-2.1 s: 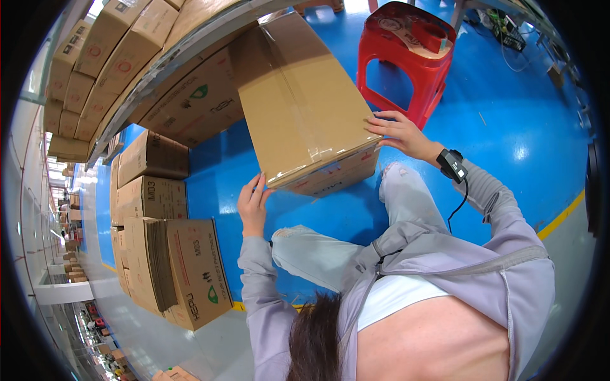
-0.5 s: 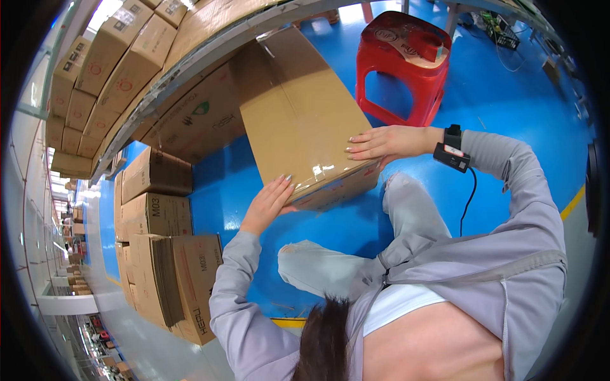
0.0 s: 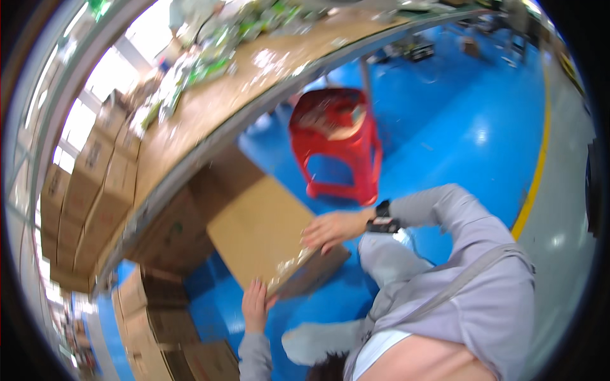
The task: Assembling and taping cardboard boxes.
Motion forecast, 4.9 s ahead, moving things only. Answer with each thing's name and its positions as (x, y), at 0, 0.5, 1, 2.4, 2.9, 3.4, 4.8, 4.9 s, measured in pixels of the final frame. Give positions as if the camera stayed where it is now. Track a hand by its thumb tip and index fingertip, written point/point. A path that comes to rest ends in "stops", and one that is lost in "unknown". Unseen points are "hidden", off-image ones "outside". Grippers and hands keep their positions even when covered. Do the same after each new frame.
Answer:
large brown cardboard box: (269, 229) (266, 234) (261, 241) (272, 272) (271, 296) (274, 286) (275, 277) (275, 274)
left hand: (277, 298)/(264, 286) (281, 309)/(259, 297) outside (305, 260)/(298, 260) (332, 217)/(322, 208) (220, 314)/(208, 323) (251, 356)/(254, 353) (251, 357)/(254, 353)
right hand: (327, 254)/(308, 247) (331, 259)/(304, 248) (330, 243)/(309, 243) (375, 267)/(364, 272) (371, 266)/(364, 283) (369, 258)/(358, 270) (375, 264)/(366, 270) (373, 258)/(366, 262)

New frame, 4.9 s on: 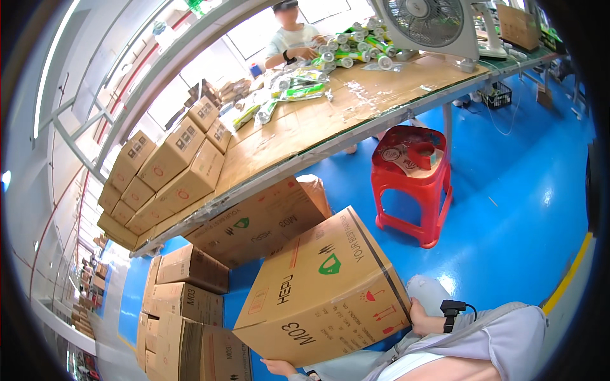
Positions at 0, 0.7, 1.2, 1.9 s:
large brown cardboard box: (322, 291) (305, 292) (300, 283) (300, 283)
left hand: (266, 357)/(270, 355) (290, 361)/(265, 338) (290, 341)/(279, 332) (332, 327)/(320, 305)
right hand: (415, 299)/(407, 302) (392, 275)/(396, 266) (395, 263)/(391, 259) (409, 267)/(404, 264)

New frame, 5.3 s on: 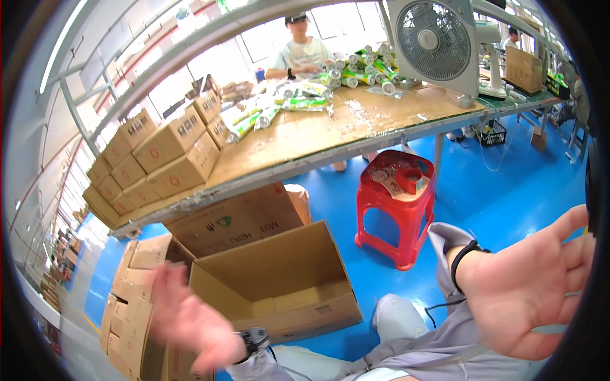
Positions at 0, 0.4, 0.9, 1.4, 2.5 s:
large brown cardboard box: (274, 286) (275, 286) (272, 284) (267, 282) (281, 315)
left hand: (195, 360)/(162, 310) (315, 320)/(303, 305) (317, 322)/(304, 320) (321, 324)/(307, 327) (349, 342)/(335, 336)

